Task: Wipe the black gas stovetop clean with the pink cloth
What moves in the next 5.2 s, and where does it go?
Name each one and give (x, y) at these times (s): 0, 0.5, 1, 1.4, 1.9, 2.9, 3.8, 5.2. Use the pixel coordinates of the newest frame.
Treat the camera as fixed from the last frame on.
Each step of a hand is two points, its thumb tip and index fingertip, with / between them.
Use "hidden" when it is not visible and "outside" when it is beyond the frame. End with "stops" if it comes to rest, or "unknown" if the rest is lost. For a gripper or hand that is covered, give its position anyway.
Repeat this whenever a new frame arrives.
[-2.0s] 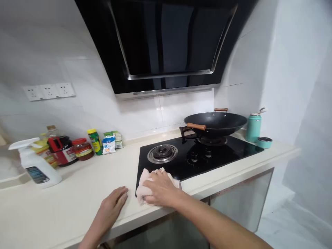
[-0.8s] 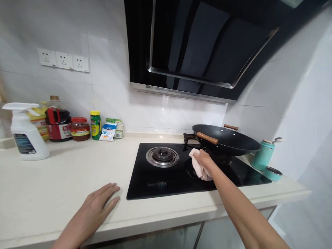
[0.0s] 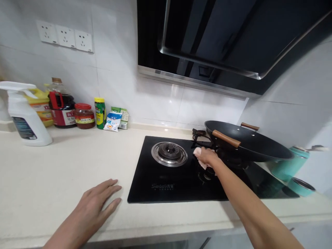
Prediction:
pink cloth: (201, 156) (183, 165) (183, 195) (204, 194) (178, 179) (247, 202) (204, 206) (181, 220)
left hand: (118, 201)/(120, 188) (118, 196)/(120, 184) (119, 195)/(121, 184) (118, 197)/(122, 187) (120, 197)/(123, 190) (116, 192)/(118, 185) (118, 193)/(122, 188) (113, 194)/(119, 188)
right hand: (195, 154)/(202, 151) (169, 170)/(175, 161) (176, 219)/(176, 191) (202, 198)/(199, 186) (167, 176)/(173, 168) (250, 206)/(248, 195) (197, 213)/(203, 208) (183, 205)/(175, 191)

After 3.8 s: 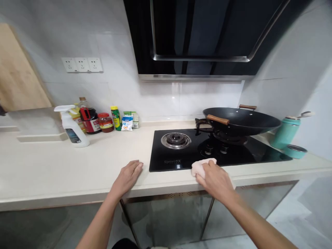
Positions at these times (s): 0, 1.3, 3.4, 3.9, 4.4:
pink cloth: (203, 169) (184, 173) (178, 131) (167, 132) (157, 138)
right hand: (198, 174)/(203, 171) (183, 163)/(179, 158) (176, 130)/(178, 128) (157, 134)/(159, 131) (150, 141)/(150, 141)

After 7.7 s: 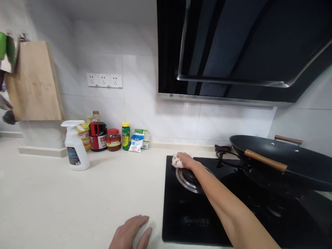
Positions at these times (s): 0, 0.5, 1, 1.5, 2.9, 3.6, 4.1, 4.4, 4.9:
pink cloth: (178, 162) (177, 168) (177, 175) (197, 195) (216, 210) (173, 212) (217, 226) (317, 241) outside

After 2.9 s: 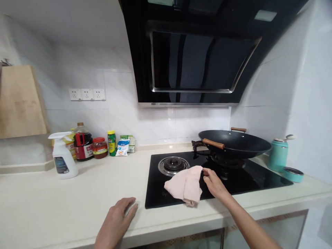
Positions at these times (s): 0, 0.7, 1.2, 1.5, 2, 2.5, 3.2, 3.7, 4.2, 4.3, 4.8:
pink cloth: (186, 185) (154, 192) (185, 194) (246, 190) (202, 203) (147, 221) (257, 192) (264, 187) (193, 201) (184, 205) (158, 220)
right hand: (206, 176)/(200, 169) (148, 200)/(157, 179) (191, 203)/(186, 186) (254, 195)/(249, 186) (208, 214)/(206, 200) (152, 237)/(152, 215) (259, 191)/(258, 190) (267, 190)/(270, 185) (196, 215)/(199, 203) (186, 222)/(189, 208) (162, 233)/(161, 218)

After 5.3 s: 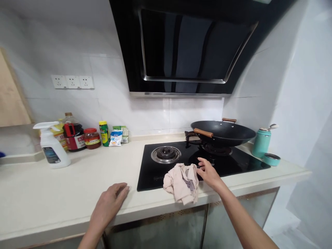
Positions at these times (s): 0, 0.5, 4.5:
pink cloth: (182, 182) (177, 171) (144, 156)
right hand: (196, 168)/(196, 160) (169, 169)/(170, 164) (143, 157)/(141, 155)

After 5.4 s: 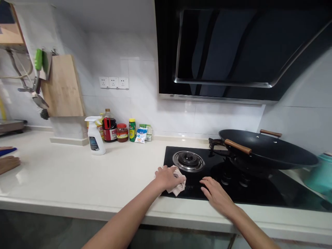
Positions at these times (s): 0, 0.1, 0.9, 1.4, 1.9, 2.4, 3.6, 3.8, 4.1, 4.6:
pink cloth: (176, 182) (176, 182) (188, 207) (178, 193) (135, 196) (210, 218) (117, 211) (120, 210) (144, 212) (214, 220)
left hand: (186, 179)/(176, 170) (188, 179)/(178, 171) (208, 211)/(204, 201) (179, 192)/(181, 182) (143, 196)/(140, 186) outside/(232, 219) (111, 223)/(118, 210) (117, 219)/(124, 204) (146, 222)/(153, 207) (225, 232)/(231, 213)
right hand: (204, 188)/(200, 184) (203, 188)/(199, 184) (214, 191)/(209, 189) (216, 197)/(211, 191) (243, 226)/(238, 211) (261, 228)/(251, 212) (265, 230)/(257, 215) (263, 228)/(256, 215) (261, 225)/(254, 214) (256, 237)/(254, 218)

